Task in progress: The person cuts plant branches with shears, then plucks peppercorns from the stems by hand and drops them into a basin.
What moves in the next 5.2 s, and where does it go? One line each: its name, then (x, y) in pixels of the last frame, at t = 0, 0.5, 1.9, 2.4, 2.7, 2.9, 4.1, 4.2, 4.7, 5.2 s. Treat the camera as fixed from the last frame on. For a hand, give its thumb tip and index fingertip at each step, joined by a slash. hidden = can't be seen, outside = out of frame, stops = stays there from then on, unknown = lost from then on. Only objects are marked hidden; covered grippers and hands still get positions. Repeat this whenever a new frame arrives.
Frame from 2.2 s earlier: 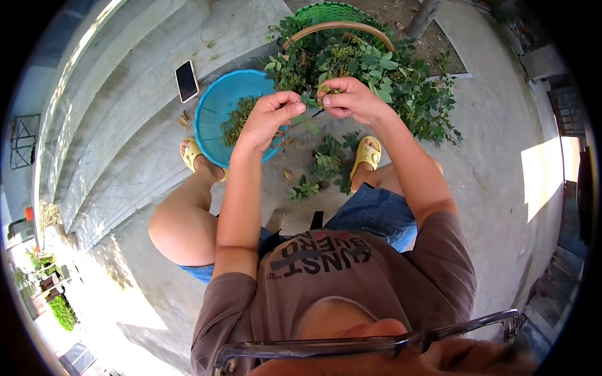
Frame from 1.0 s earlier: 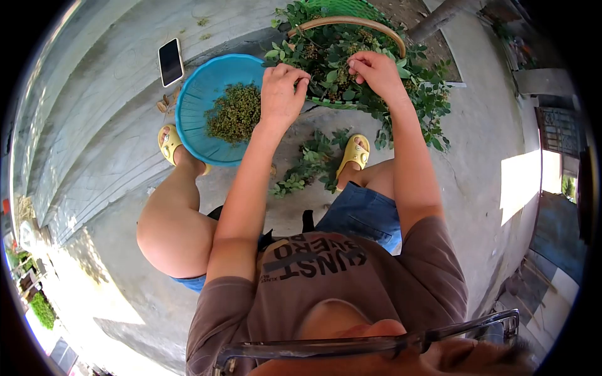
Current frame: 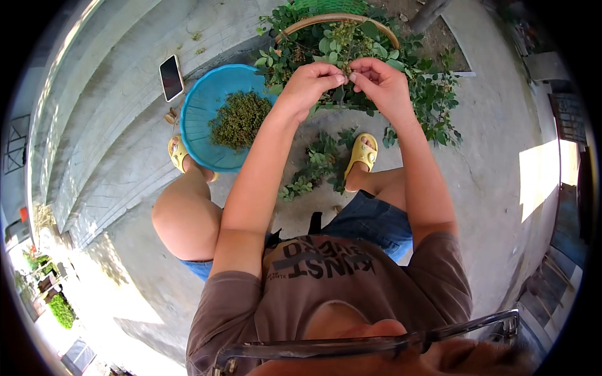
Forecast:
long leafy peppercorn branch: (344, 58) (343, 64) (190, 104) (202, 101) (205, 100) (204, 104) (179, 127) (182, 126) stops
left hand: (343, 78)/(343, 78) (338, 91)/(338, 91) (195, 134)/(199, 133) (203, 131)/(203, 130) (203, 131)/(202, 130) (201, 132)/(201, 130) (179, 145)/(184, 144) (179, 145)/(184, 144) (180, 146)/(187, 146) (180, 149)/(187, 150)
right hand: (353, 77)/(351, 68) (351, 88)/(349, 73) (196, 124)/(194, 120) (207, 118)/(208, 116) (211, 118)/(212, 118) (207, 121)/(209, 120) (190, 124)/(189, 111) (188, 129)/(188, 114) (192, 121)/(186, 113) (195, 122)/(194, 116)

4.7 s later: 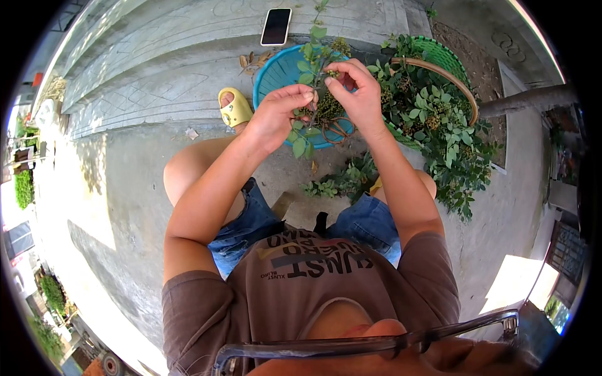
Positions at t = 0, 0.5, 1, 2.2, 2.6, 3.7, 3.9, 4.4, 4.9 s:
long leafy peppercorn branch: (316, 81) (317, 83) (319, 81) (315, 80) (298, 84) (296, 67) (311, 71) (322, 83) (298, 90)
left hand: (307, 93)/(312, 97) (308, 96)/(312, 101) (311, 93)/(315, 96) (304, 93)/(307, 100) (292, 89)/(296, 94) (290, 100)/(289, 99) (297, 107)/(293, 104) (311, 107)/(317, 108) (294, 86)/(301, 81)
right hand: (329, 81)/(330, 71) (330, 84)/(332, 78) (334, 80)/(336, 75) (324, 78)/(323, 70) (340, 70)/(335, 69) (340, 54)/(337, 50) (340, 58)/(345, 44) (347, 73)/(343, 61) (329, 86)/(327, 75)

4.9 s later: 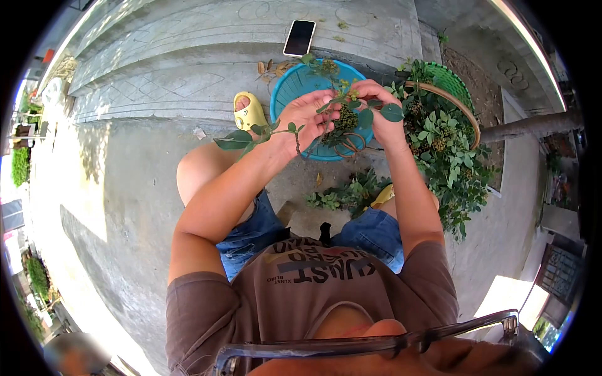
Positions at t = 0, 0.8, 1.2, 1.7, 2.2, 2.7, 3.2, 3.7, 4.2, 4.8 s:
long leafy peppercorn branch: (329, 103) (332, 110) (333, 109) (336, 117) (335, 114) (336, 106) (343, 113) (348, 125) (361, 139) (369, 151)
left hand: (326, 98)/(333, 95) (332, 107)/(331, 100) (332, 111)/(332, 103) (335, 120)/(338, 111) (333, 118)/(335, 106) (331, 119)/(334, 107) (329, 120)/(330, 116) (331, 130)/(333, 128) (346, 147)/(349, 139) (369, 155)/(371, 145)
right hand: (357, 103)/(358, 93) (358, 120)/(359, 112) (357, 117)/(358, 110) (354, 128)/(356, 122) (354, 120)/(358, 113) (377, 96)/(381, 81) (395, 106)/(396, 89) (384, 141)/(390, 117) (399, 145)/(400, 132) (394, 150)/(396, 138)

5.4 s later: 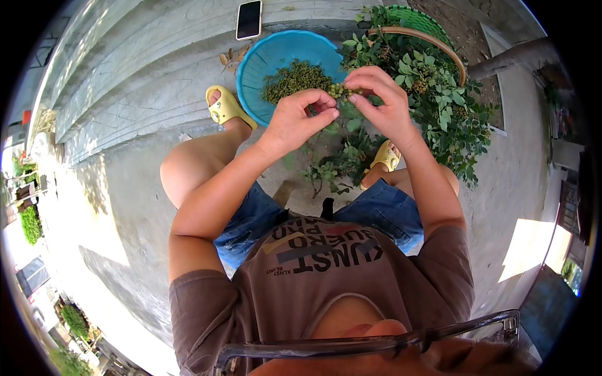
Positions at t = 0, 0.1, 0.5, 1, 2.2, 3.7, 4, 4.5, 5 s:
long leafy peppercorn branch: (325, 113) (326, 113) (328, 119) (328, 119) (320, 126) (313, 122) (309, 135) (307, 130) (300, 110)
left hand: (336, 116)/(333, 109) (336, 117)/(333, 110) (337, 125)/(334, 113) (333, 121)/(330, 112) (325, 123)/(325, 118) (317, 122)/(318, 116) (317, 132)/(317, 128) (313, 125)/(313, 120) (309, 99)/(309, 94)
right hand: (355, 95)/(350, 84) (356, 96)/(351, 84) (356, 103)/(355, 91) (355, 103)/(356, 92) (345, 108)/(343, 105) (347, 77)/(336, 76) (332, 125)/(326, 113) (334, 117)/(333, 113) (320, 86)/(322, 79)

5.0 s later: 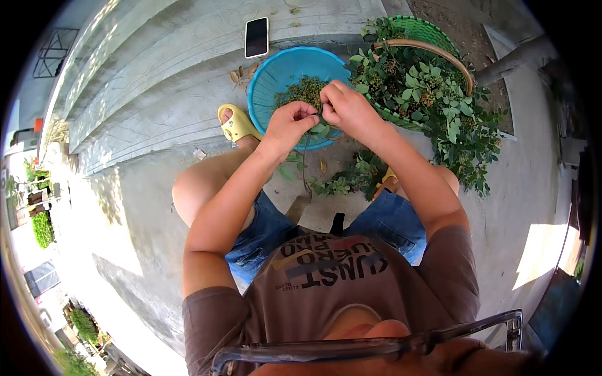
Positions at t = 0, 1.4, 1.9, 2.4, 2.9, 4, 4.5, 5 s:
long leafy peppercorn branch: (309, 132) (295, 123) (293, 120) (297, 134) (294, 148) (289, 163) (337, 199) (337, 199)
small green peppercorn cluster: hidden hidden hidden hidden (334, 126) (375, 124) (380, 126) (383, 142)
left hand: (317, 120)/(317, 115) (297, 106)/(295, 102) (295, 106)/(293, 101) (301, 127)/(303, 120) (314, 142)/(317, 138) (337, 149)/(338, 144) (378, 149)/(375, 146) (352, 140)/(352, 147)
right hand: (328, 107)/(328, 100) (314, 81)/(319, 79) (322, 71)/(311, 62) (331, 116)/(319, 108) (337, 134)/(331, 131) (376, 124)/(375, 120) (384, 127)/(381, 120) (386, 142)/(380, 137)

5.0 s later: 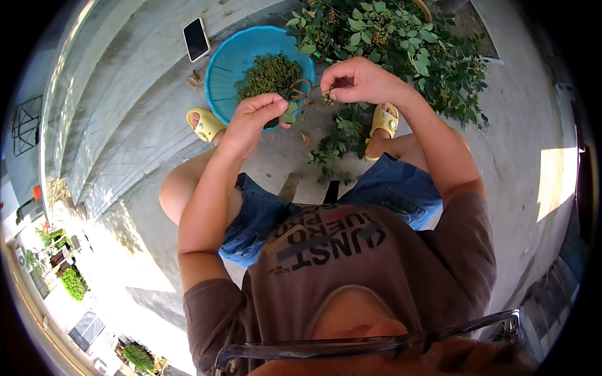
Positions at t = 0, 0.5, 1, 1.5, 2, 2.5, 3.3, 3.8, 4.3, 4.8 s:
small green peppercorn cluster: (328, 97) (316, 95) (313, 99) (304, 91) (275, 65) hidden hidden hidden hidden hidden
short leafy peppercorn sprig: hidden hidden hidden hidden hidden hidden hidden hidden (254, 42) (275, 37)
left hand: (288, 107)/(293, 114) (310, 106)/(307, 96) (304, 97)/(307, 97) (293, 89)/(299, 89) (253, 81)/(258, 82) (264, 99)/(268, 101) (273, 105)/(277, 106) (222, 82)/(217, 77) (409, 273)/(447, 323) (430, 273)/(402, 331)
right hand: (331, 96)/(323, 93) (322, 91)/(313, 84) (319, 92)/(311, 89) (312, 81)/(300, 79) (281, 60)/(274, 57) (229, 6)/(231, 3) (270, 76)/(271, 73) (242, 62)/(242, 60) (266, 37)/(266, 36) (299, 35)/(298, 34)

